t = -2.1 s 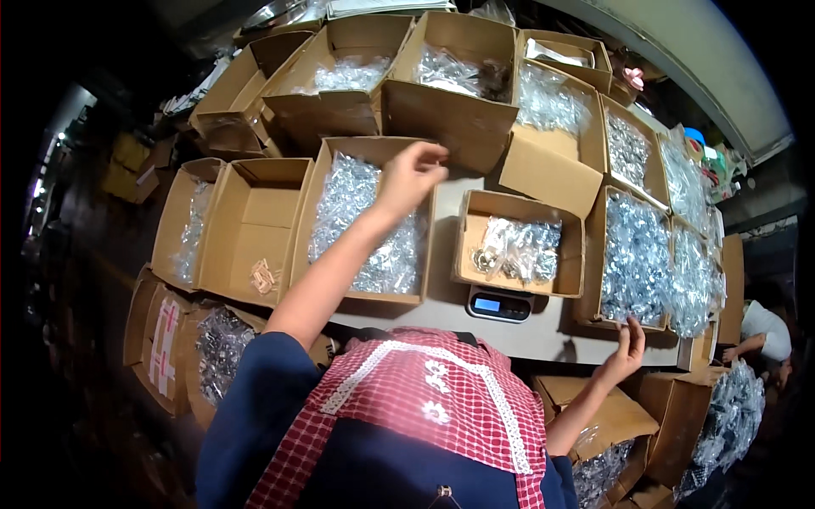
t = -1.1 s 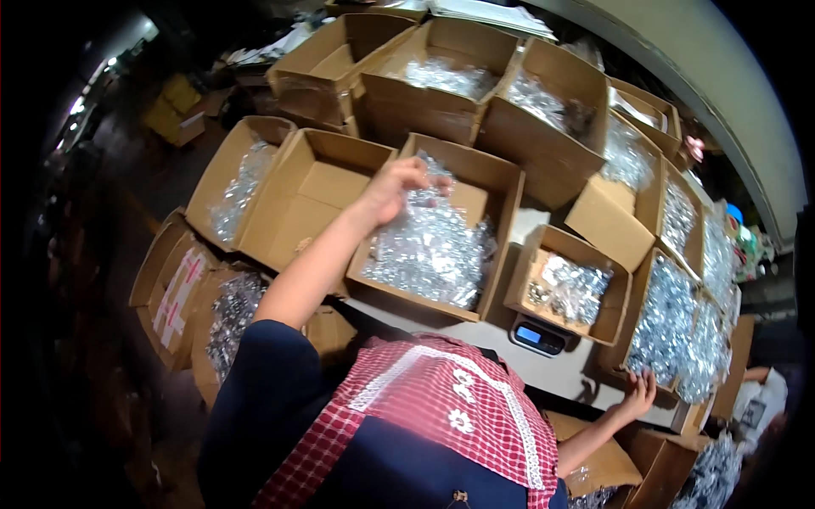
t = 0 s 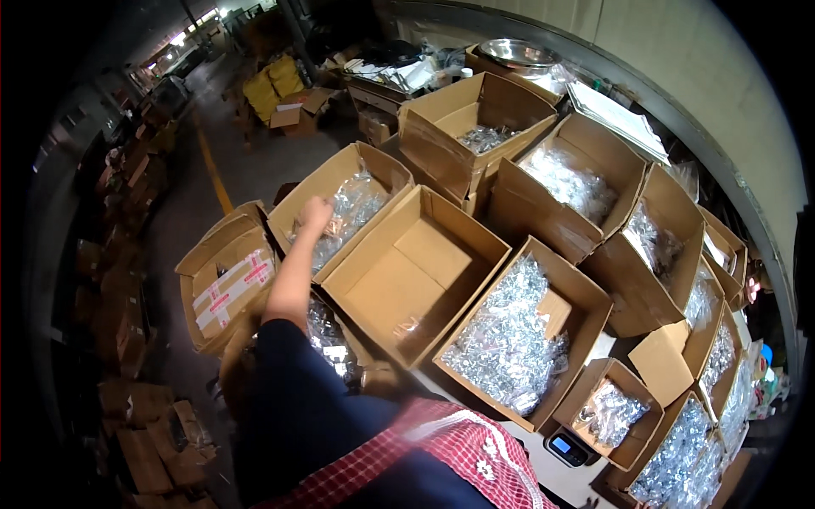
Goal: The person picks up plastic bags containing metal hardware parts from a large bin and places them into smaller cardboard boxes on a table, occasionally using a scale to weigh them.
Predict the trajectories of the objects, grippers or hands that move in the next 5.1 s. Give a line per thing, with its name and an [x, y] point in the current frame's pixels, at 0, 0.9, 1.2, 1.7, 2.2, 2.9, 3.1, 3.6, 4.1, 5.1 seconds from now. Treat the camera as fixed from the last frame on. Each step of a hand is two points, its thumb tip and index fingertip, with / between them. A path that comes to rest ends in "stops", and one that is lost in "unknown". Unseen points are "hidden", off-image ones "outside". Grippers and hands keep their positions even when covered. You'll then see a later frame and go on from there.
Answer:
small bag of wooden dowels: [331, 225] hidden hidden hidden hidden hidden hidden hidden hidden [634, 424]
clear bag of metal hinges: hidden hidden hidden hidden outside [537, 462] [555, 478] [544, 445] [615, 371] [606, 409]
clear bag of metal hinges: hidden hidden hidden hidden hidden hidden outside outside [629, 450] hidden
left hand: [334, 201]/[326, 202] [608, 384]/[623, 361] [311, 286]/[318, 279] [320, 342]/[314, 335] [266, 305]/[272, 302] [555, 504]/[556, 505] outside [568, 480]/[578, 479] [633, 425]/[645, 425] [532, 456]/[530, 434]
right hand: [645, 507]/[650, 503] outside outside outside outside outside outside outside [625, 480]/[649, 463] [615, 482]/[607, 475]

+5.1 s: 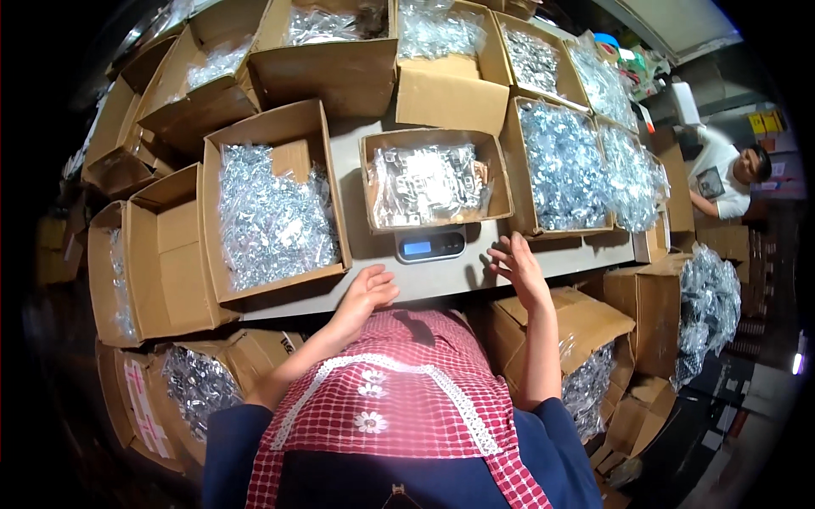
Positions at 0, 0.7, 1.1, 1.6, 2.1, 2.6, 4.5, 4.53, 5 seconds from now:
shallow brown cardboard tray box: [436, 179] [500, 190] [649, 169] [710, 187] [676, 156] [667, 132] [424, 22] [425, 20] [425, 44]
small bag of wooden dowels: [480, 172] [527, 204] [647, 221] [697, 215] hidden hidden hidden hidden hidden
clear bag of metal hinges: [427, 185] [450, 188] [629, 163] [706, 184] [668, 150] [642, 129] stops
left hand: [395, 288]/[384, 269] [358, 219]/[361, 223] [551, 116]/[537, 111] [466, 99]/[450, 96] [389, 104]/[358, 98] [390, 106]/[356, 102] [399, 96]/[384, 93] [399, 98]/[382, 92] [363, 98]/[349, 98]
right hand: [517, 236]/[512, 234] [569, 225]/[535, 203] [674, 237]/[657, 212] [712, 218]/[702, 214] [687, 165]/[688, 170] [664, 130]/[684, 139] [609, 98]/[608, 91] [615, 97]/[614, 91] [671, 142]/[670, 140]

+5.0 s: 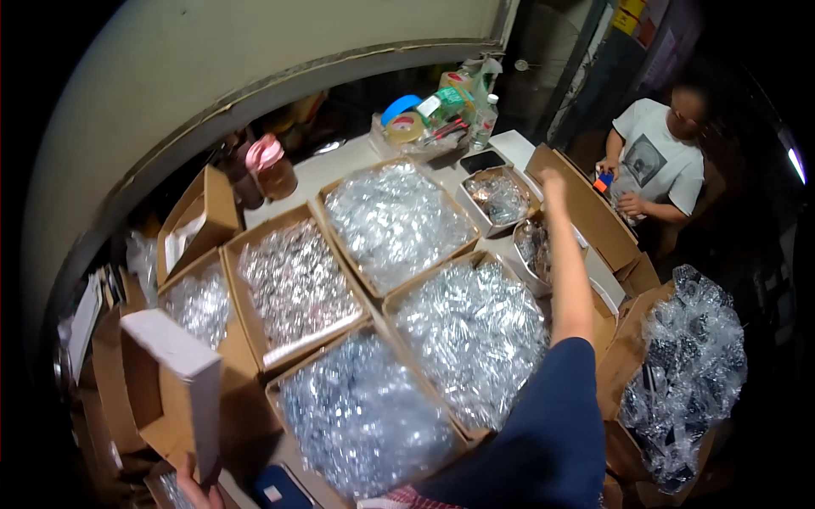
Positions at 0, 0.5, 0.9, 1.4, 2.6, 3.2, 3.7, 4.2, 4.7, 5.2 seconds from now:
shallow brown cardboard tray box: [176, 388] [236, 482] [270, 486] [269, 499] stops
bunch of small hardware packets: hidden hidden hidden hidden [84, 419] [98, 399] [145, 341] [255, 478] [280, 508] [280, 508]
left hand: [181, 460]/[179, 451] outside/[220, 502] outside/[232, 499] [88, 440]/[84, 433] [74, 415]/[77, 419] [83, 393]/[89, 404] [134, 344]/[133, 337] outside/[220, 494] [214, 294]/[209, 273] [195, 312]/[204, 314]
right hand: [539, 173]/[537, 169] [403, 402]/[386, 381] [340, 444]/[333, 402] [372, 404]/[366, 391] [374, 414]/[368, 403] [365, 424]/[356, 413] [363, 428]/[357, 419] [346, 426]/[337, 419] [325, 445]/[317, 426] [305, 303]/[315, 295]

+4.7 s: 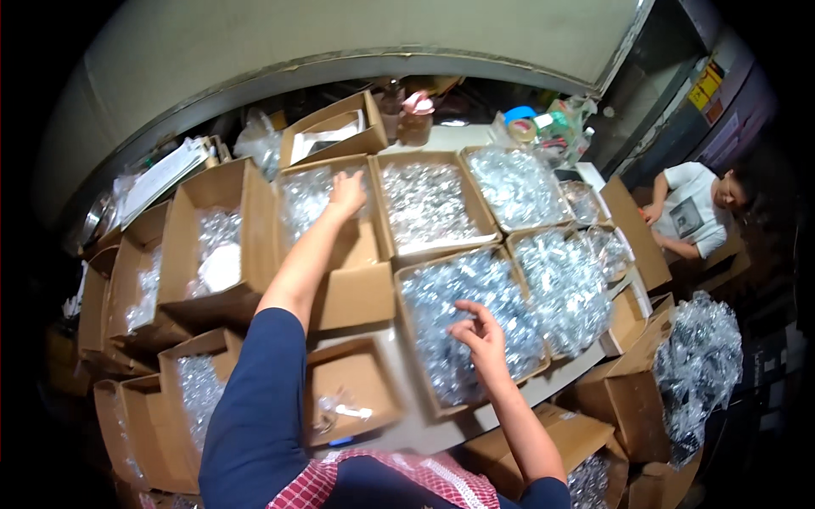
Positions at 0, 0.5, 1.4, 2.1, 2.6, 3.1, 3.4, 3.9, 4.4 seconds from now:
small bag of wooden dowels: hidden hidden hidden hidden hidden hidden hidden [176, 468] [151, 421]
bunch of small screw packets: hidden [360, 213] [408, 274] [366, 322] [359, 374] [344, 385] stops
small packet of bluish metal parts: hidden hidden hidden hidden hidden [402, 341] [376, 361] hidden hidden
left hand: [360, 192]/[360, 174] [365, 188]/[367, 195] [427, 242]/[431, 253] [379, 319]/[392, 316] [350, 372]/[343, 356] [213, 370]/[208, 359] [262, 366]/[259, 357] [138, 397]/[143, 394] [152, 424]/[152, 429]
right hand: [459, 328]/[457, 310] [443, 229]/[450, 227] [551, 203]/[544, 208] [577, 247]/[579, 252] [477, 274]/[486, 253] [451, 339]/[440, 322] [488, 335]/[482, 324] [525, 328]/[524, 319] [536, 311]/[537, 304]

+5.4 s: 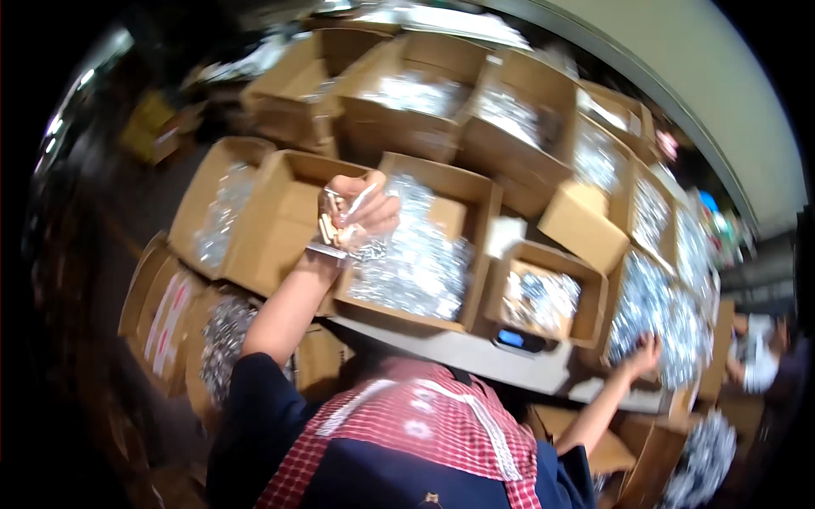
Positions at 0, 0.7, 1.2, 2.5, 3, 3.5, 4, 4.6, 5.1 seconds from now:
shallow brown cardboard tray box: [546, 295] [546, 295] [546, 295] [546, 295] [546, 295] [546, 295] [546, 295] [590, 316] [696, 320]
small bag of wooden dowels: [335, 224] [551, 314] [551, 314] hidden hidden hidden hidden hidden hidden
clear bag of metal hinges: hidden hidden hidden [613, 323] [547, 297] [547, 297] [547, 297] [573, 314] [695, 306]
left hand: [359, 180]/[351, 203] [397, 269]/[405, 258] [215, 367]/[213, 356] [245, 379]/[243, 364] [338, 377]/[339, 363] [425, 385]/[421, 361] [499, 359]/[468, 311] [510, 335]/[511, 328] [669, 294]/[655, 266]
right hand: [651, 335]/[657, 333] [568, 493]/[576, 500] [575, 494]/[576, 496] [650, 270]/[639, 287] [671, 276]/[653, 266] [626, 367]/[618, 355] [585, 353]/[583, 347] [638, 355]/[627, 337] [683, 386]/[680, 360]

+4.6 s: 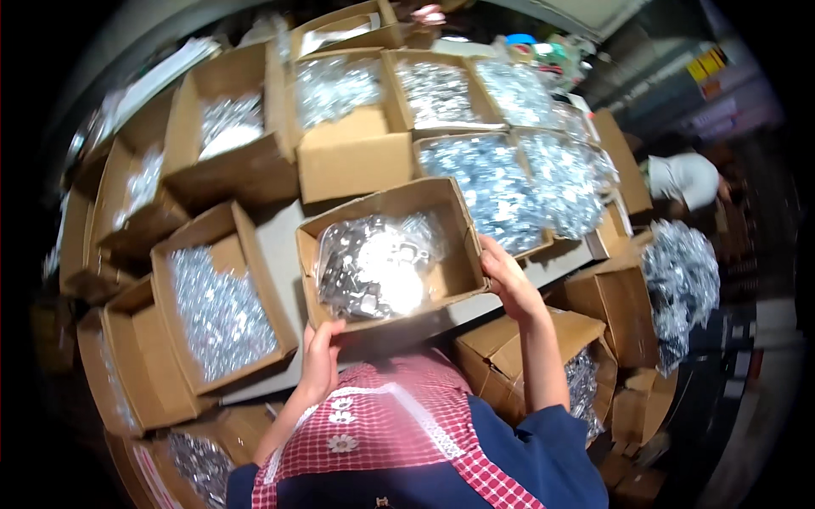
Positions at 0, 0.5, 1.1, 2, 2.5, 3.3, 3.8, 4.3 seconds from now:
shallow brown cardboard tray box: [392, 255] [547, 165] [525, 150] [445, 190] [566, 239] [631, 350] [644, 381] [619, 255]
small white box with brown interior: [613, 229] [613, 229] [615, 231] [553, 207] [543, 210] [527, 214] [547, 303] [538, 226]
clear bag of metal hinges: [372, 266] [534, 151] [521, 133] [446, 167] [566, 221] [638, 340] [648, 369] [619, 246]
left hand: [333, 325]/[336, 314] [461, 170]/[436, 147] [496, 163]/[498, 166] [377, 182]/[403, 169] [521, 220]/[533, 222] [505, 193]/[501, 192] [532, 281]/[540, 271] [539, 222]/[538, 176]
right hand: [483, 257]/[471, 237] [585, 245]/[565, 215] [600, 247]/[616, 240] [556, 279]/[564, 267] [609, 298]/[575, 256] [613, 415]/[621, 389] [639, 438]/[651, 404] [641, 280]/[650, 251]

